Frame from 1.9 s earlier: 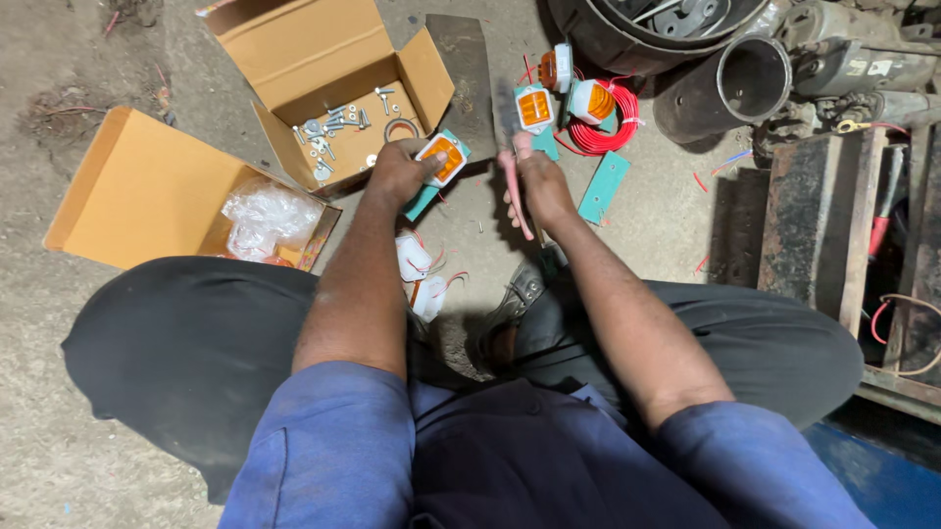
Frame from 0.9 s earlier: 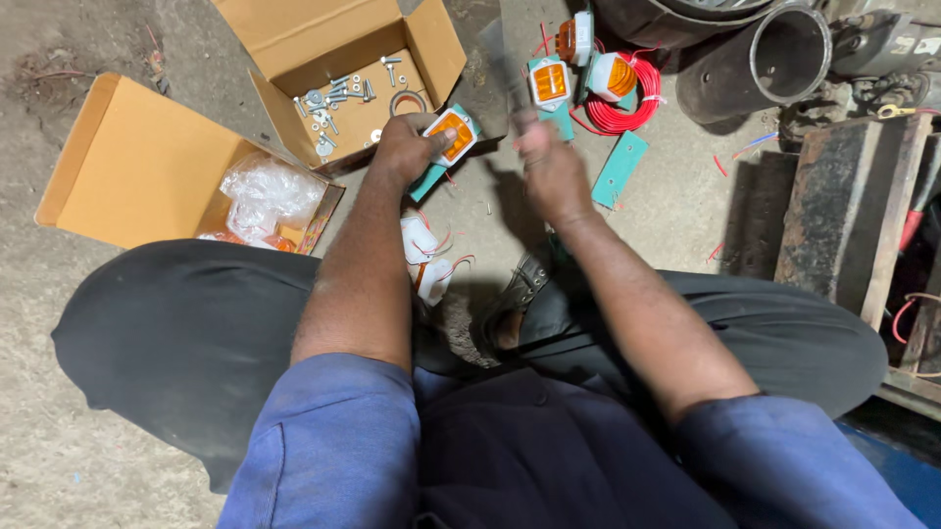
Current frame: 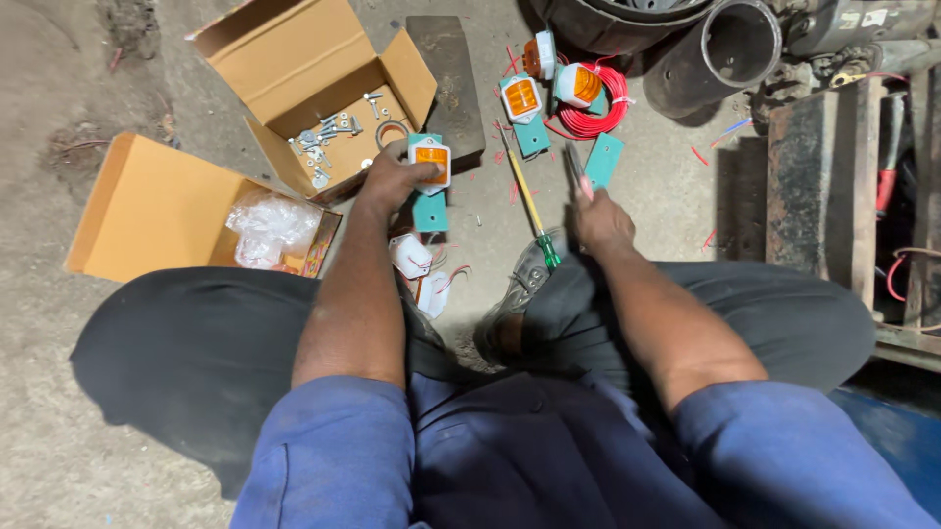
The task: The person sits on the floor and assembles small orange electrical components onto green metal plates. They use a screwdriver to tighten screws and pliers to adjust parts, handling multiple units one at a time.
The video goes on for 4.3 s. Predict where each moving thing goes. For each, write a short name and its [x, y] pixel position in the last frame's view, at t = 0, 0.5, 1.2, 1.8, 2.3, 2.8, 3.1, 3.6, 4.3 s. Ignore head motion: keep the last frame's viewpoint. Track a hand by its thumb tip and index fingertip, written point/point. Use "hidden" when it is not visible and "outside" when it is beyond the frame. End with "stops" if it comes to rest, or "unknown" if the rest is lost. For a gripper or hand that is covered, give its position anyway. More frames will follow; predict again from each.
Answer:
orange light on green plate: [429, 176] [451, 138] [508, 133] [454, 133] [439, 160] [442, 162] [440, 160] [441, 158] [440, 151]
pink-handled pliers: [582, 184] [581, 224] [581, 224] [581, 224] [581, 224] [581, 224] [579, 220] [575, 214] [570, 206]
small silver screw: [478, 219] [478, 219] [478, 219] [479, 225] [481, 229] [474, 163] [453, 152] [449, 149] hidden
left hand: [438, 170]/[424, 145] [446, 130]/[423, 101] [476, 150]/[484, 124] [444, 153]/[437, 137] [434, 173]/[426, 158] [436, 176]/[426, 159] [437, 172]/[430, 155] [438, 168]/[430, 155] [433, 161]/[426, 151]
right hand: [576, 185]/[592, 193] [494, 160]/[491, 136] [527, 139]/[503, 145] [474, 199]/[478, 204] [482, 234]/[478, 225] [471, 164]/[472, 160] [451, 148]/[452, 150] [459, 141]/[462, 140] [563, 220]/[592, 198]

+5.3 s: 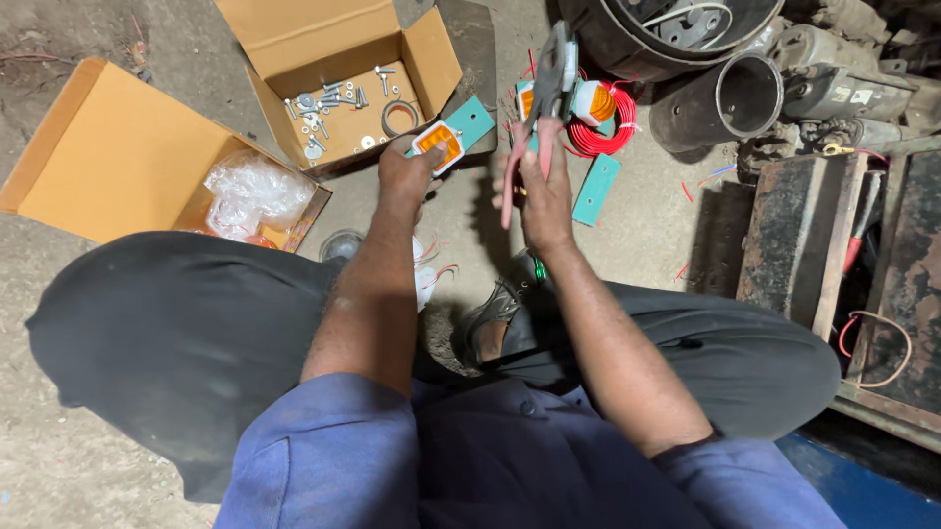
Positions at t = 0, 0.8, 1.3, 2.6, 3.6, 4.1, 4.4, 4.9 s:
pink-handled pliers: [538, 118] [483, 163] [492, 158] [487, 145] [521, 126] [533, 125] [504, 125] [511, 157]
right hand: [523, 161]/[528, 133] [489, 182]/[495, 163] [498, 178]/[502, 160] [495, 165]/[499, 142] [513, 160]/[519, 138] [521, 146]/[520, 130] [503, 146]/[513, 126] [520, 157]/[504, 156]

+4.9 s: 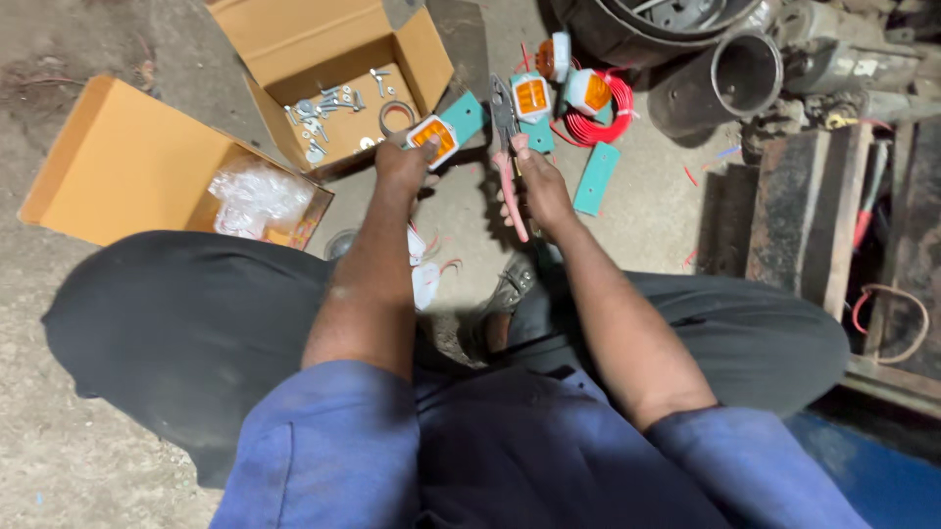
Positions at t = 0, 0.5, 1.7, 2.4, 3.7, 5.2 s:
orange light on green plate: [443, 134] [438, 119] [678, 71] [668, 72] [653, 70] [604, 52]
pink-handled pliers: [509, 150] [492, 230] stops
yellow screwdriver with green handle: [519, 169] [519, 169] [507, 191] [571, 168] [545, 198] [491, 154]
left hand: [437, 140]/[425, 132] [435, 124]/[424, 119] [525, 234]/[508, 227] [507, 256]/[493, 218] [485, 254]/[499, 274] [438, 237]/[426, 204]
right hand: [519, 151]/[503, 151] [493, 203]/[483, 222] [650, 82]/[673, 55] [622, 87]/[663, 63] [606, 84]/[660, 53] [559, 69]/[611, 38]

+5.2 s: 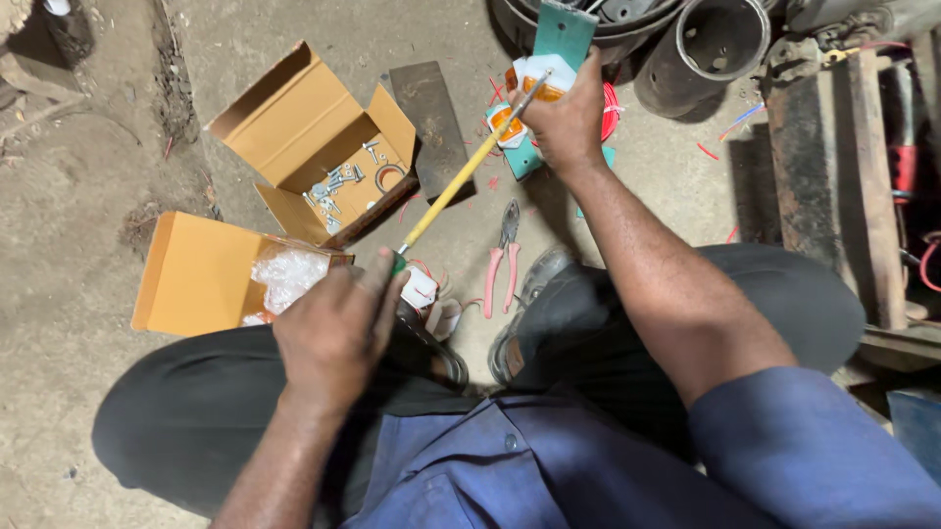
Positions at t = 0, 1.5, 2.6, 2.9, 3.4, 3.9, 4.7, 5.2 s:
orange light on green plate: [553, 65] [453, 211] stops
yellow screwdriver with green handle: [448, 194] [405, 272] [391, 270] [391, 275] [396, 274] [393, 273] stops
left hand: [405, 282]/[384, 257] [363, 322]/[372, 314] [359, 325]/[361, 310] [351, 315]/[346, 306] [367, 321]/[362, 304] [367, 326]/[366, 313] [346, 321]/[355, 304] [354, 326]/[346, 305]
right hand: [514, 94]/[557, 49] [444, 234]/[455, 194] [440, 232]/[456, 195] [442, 231]/[457, 191] [441, 232]/[457, 195] [444, 230]/[461, 191] [443, 231]/[465, 191] [441, 229]/[470, 188]

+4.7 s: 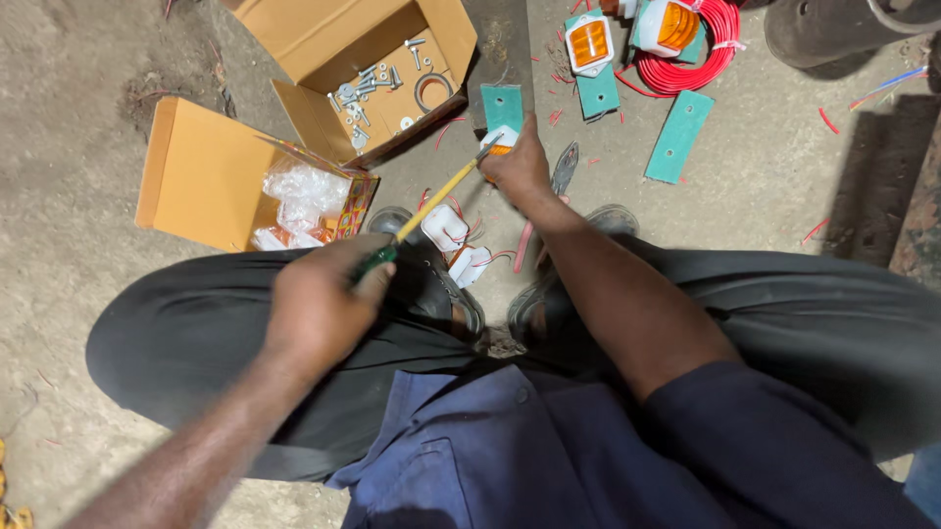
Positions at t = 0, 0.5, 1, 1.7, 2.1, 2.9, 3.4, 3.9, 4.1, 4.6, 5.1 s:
orange light on green plate: [501, 128] [500, 128] [500, 125] [519, 105] [521, 121] [460, 106] [481, 93] [499, 93] [502, 104] [501, 112] [501, 111]
yellow screwdriver with green handle: [423, 213] [424, 205] [424, 210] [484, 236] [492, 279] [446, 269] [584, 203] [629, 202] [616, 216] [587, 213] [577, 218]
left hand: [367, 262]/[378, 243] [375, 268]/[368, 242] [382, 262]/[379, 234] [469, 293]/[478, 280] [483, 240]/[452, 218] [472, 105]/[462, 93] [458, 63]/[472, 59] [521, 129]/[491, 83] [515, 146]/[492, 96] [509, 155]/[491, 101] [509, 152]/[490, 105]
right hand: [483, 159]/[516, 113] [480, 156]/[522, 110] [480, 156]/[518, 105] [489, 143]/[524, 89] [503, 171]/[527, 82] [446, 275]/[429, 289] [598, 284]/[594, 240] [668, 290]/[686, 260] [661, 300]/[682, 269] [638, 292]/[656, 257] [621, 287]/[639, 252]

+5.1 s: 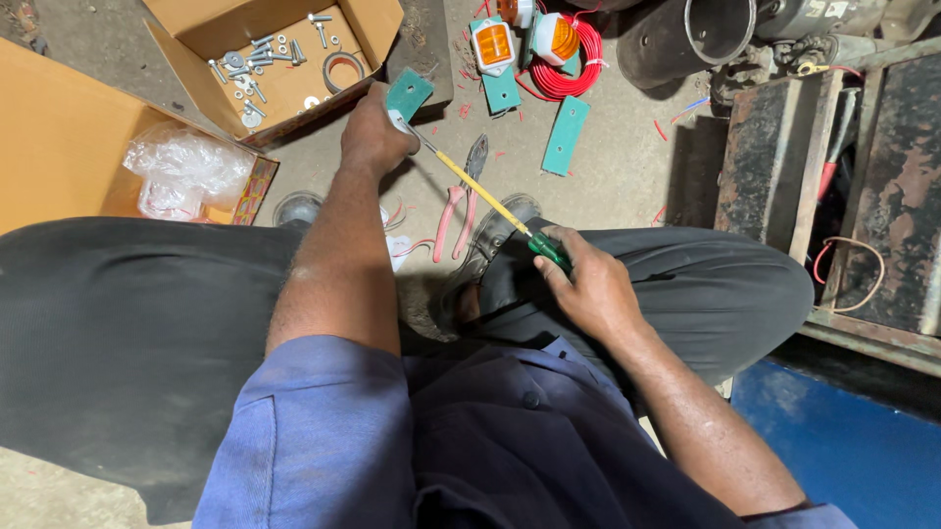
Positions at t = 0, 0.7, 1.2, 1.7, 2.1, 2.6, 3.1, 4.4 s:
yellow screwdriver with green handle: [494, 203] [494, 201] [483, 213] [508, 189] [501, 197] [492, 206] [489, 205] [499, 193]
left hand: [412, 148]/[391, 101] [412, 141]/[390, 101] [396, 126]/[394, 91] [402, 127]/[391, 98] [395, 124]/[386, 103] [391, 124]/[384, 104] [390, 125]/[383, 102] [394, 133]/[377, 102]
right hand: [538, 262]/[549, 231] [553, 268]/[536, 224] [519, 262]/[503, 258] [552, 233]/[551, 202] [541, 231]/[546, 242] [532, 231]/[524, 242] [527, 230]/[511, 256] [528, 233]/[551, 237]

